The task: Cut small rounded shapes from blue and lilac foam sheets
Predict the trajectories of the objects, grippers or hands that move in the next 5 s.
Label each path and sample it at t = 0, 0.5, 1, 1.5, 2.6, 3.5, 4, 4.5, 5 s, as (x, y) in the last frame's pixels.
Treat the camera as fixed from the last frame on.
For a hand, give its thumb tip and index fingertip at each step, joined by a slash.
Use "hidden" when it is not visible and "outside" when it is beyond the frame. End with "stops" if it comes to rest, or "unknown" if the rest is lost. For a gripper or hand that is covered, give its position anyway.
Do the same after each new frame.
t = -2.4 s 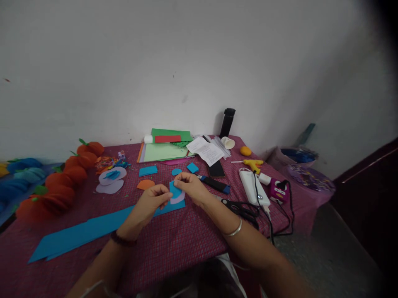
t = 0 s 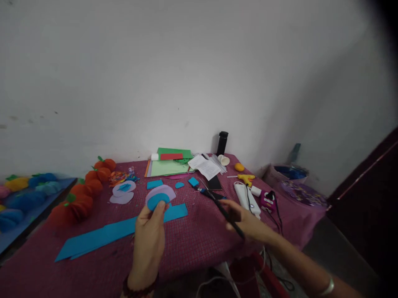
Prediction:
black-handled scissors: (223, 211) (193, 215) (197, 214) (198, 214) (198, 217) (198, 217) (201, 218) (200, 218) (197, 217)
rounded blue foam template: (158, 201) (167, 194) (172, 196) (175, 196) (173, 197) (171, 198) (171, 197) (169, 198) (164, 199)
rounded lilac foam piece: (161, 193) (169, 186) (175, 187) (178, 187) (177, 188) (174, 189) (174, 189) (172, 189) (167, 191)
left hand: (164, 202)/(162, 206) (176, 194)/(172, 200) (180, 195)/(177, 203) (183, 194)/(180, 203) (181, 196)/(177, 199) (180, 197)/(175, 201) (180, 198)/(176, 201) (176, 200)/(173, 204) (170, 201)/(165, 206)
right hand: (224, 227)/(216, 203) (201, 240)/(181, 211) (198, 238)/(184, 209) (198, 238)/(188, 210) (201, 240)/(185, 215) (204, 240)/(186, 219) (206, 239)/(189, 218) (202, 236)/(190, 217) (197, 239)/(188, 218)

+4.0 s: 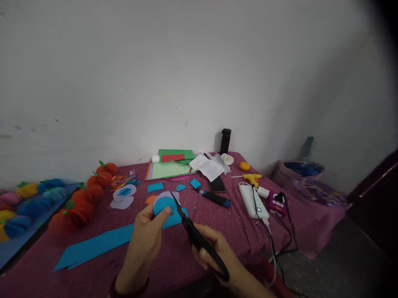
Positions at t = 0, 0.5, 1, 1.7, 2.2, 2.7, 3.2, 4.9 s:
black-handled scissors: (193, 233) (194, 232) (191, 230) (194, 231) (199, 236) (195, 235) hidden (210, 235)
rounded blue foam template: (164, 206) (162, 206) (156, 207) (154, 211) (158, 216) (170, 226) (170, 228) hidden
rounded lilac foam piece: (167, 196) (166, 196) (161, 198) (158, 202) (164, 207) (169, 215) (169, 218) hidden
left hand: (173, 206)/(170, 209) (169, 208)/(167, 213) (163, 210)/(159, 215) (159, 214)/(160, 216) (162, 222)/(164, 223) (172, 233)/(168, 237) (173, 235)/(167, 240) unknown
right hand: (201, 256)/(185, 228) (198, 251)/(186, 227) (193, 252)/(185, 227) (198, 252)/(188, 228) (207, 261)/(190, 232) (206, 260)/(187, 237) unknown

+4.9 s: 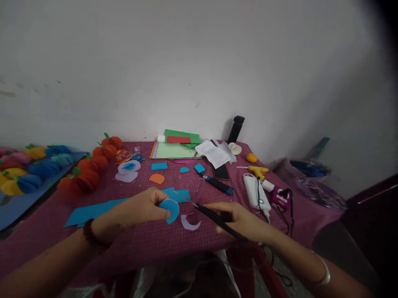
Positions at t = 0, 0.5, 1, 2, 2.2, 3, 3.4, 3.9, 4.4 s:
black-handled scissors: (215, 218) (207, 227) (219, 217) (206, 222) (208, 218) (178, 210) (188, 213) stops
rounded blue foam template: hidden (173, 222) (181, 218) (169, 205) (163, 199) (159, 201) (162, 203) (164, 205) (162, 208)
right hand: (214, 233)/(200, 210) (211, 231)/(202, 220) (183, 219)/(188, 221) (221, 233)/(209, 221) (214, 233)/(208, 213) (195, 230)/(173, 210) (197, 235)/(180, 217) (191, 238)/(180, 213) (194, 240)/(181, 215)

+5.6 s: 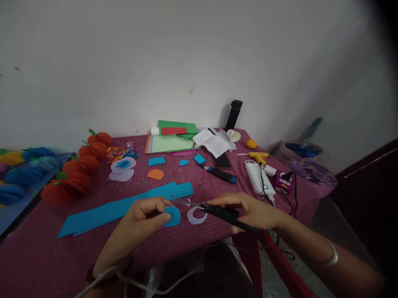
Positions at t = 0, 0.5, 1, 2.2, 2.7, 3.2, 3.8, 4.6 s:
black-handled scissors: (219, 213) (227, 204) stops
rounded blue foam template: (172, 216) (176, 197) (183, 197) (183, 197) (151, 157) (184, 162) stops
rounded lilac foam piece: hidden (183, 192) (190, 196) (191, 184) (200, 167) (204, 163) (200, 176) (215, 154)
left hand: (172, 214)/(164, 222) (175, 193)/(172, 206) (187, 195)/(179, 207) (192, 200)/(188, 200) (155, 156)/(150, 156) (183, 152)/(181, 155) (199, 158)/(204, 156) (204, 152)/(201, 149)
right hand: (228, 234)/(205, 204) (237, 213)/(225, 198) (205, 199)/(203, 198) (198, 184)/(201, 188) (203, 166)/(206, 168) (208, 162)/(210, 166) (204, 177)/(204, 178) (218, 154)/(218, 158)

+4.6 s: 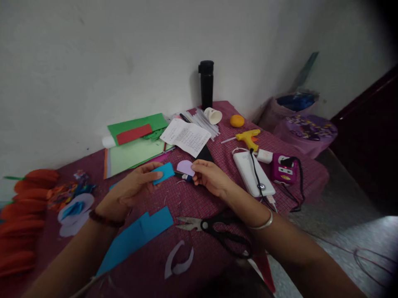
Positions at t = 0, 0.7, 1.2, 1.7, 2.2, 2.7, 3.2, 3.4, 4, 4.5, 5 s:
rounded lilac foam piece: (185, 168) (167, 238) (154, 262) (161, 254) (164, 251) (163, 251) (166, 260) (171, 269) (161, 284) (171, 288) outside
small blue foam rectangle: (163, 173) (156, 233) (149, 270) (155, 265) (158, 263) (161, 262) (162, 262) (167, 269) (160, 278) (169, 284) (187, 295)
left hand: (165, 176)/(162, 168) (173, 241)/(166, 215) (152, 281)/(148, 276) (144, 272)/(141, 288) (148, 269)/(151, 285) (150, 263)/(155, 274) (164, 270)/(156, 283) (168, 284)/(156, 297) outside/(169, 283) (167, 292)/(174, 296) (178, 289)/outside
right hand: (189, 168)/(191, 170) (171, 230)/(175, 230) (159, 249)/(169, 250) (167, 245)/(173, 245) (170, 243)/(176, 244) (172, 240)/(177, 242) (171, 250)/(175, 242) (168, 256)/(166, 248) (166, 282)/(180, 281) outside outside/(190, 280)

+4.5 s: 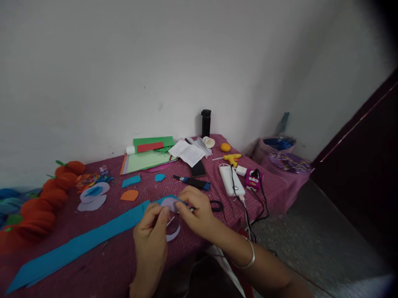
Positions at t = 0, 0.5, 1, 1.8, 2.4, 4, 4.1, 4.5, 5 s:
black-handled scissors: (213, 206) (213, 206) (213, 206) (213, 206) (213, 206) (151, 244) (148, 246) (122, 267) (129, 261)
rounded lilac foam piece: (170, 204) (175, 215) (180, 214) (180, 217) (167, 209) (117, 230) (116, 230) (109, 235) hidden
small blue foam rectangle: (169, 202) (177, 213) (180, 215) (177, 212) (168, 204) (117, 222) (116, 222) (106, 229) hidden
left hand: (167, 208)/(169, 216) (172, 214)/(168, 227) (170, 210)/(170, 222) (177, 213)/(174, 223) (164, 209)/(162, 217) (131, 230)/(126, 234) (129, 230)/(123, 235) (116, 231)/(118, 235) unknown
right hand: (176, 203)/(178, 210) (175, 205)/(179, 207) (177, 203)/(183, 206) (179, 207)/(184, 210) (170, 214)/(173, 213) (165, 278)/(155, 226) (161, 284)/(152, 229) outside/(134, 242) (140, 294)/(138, 241)

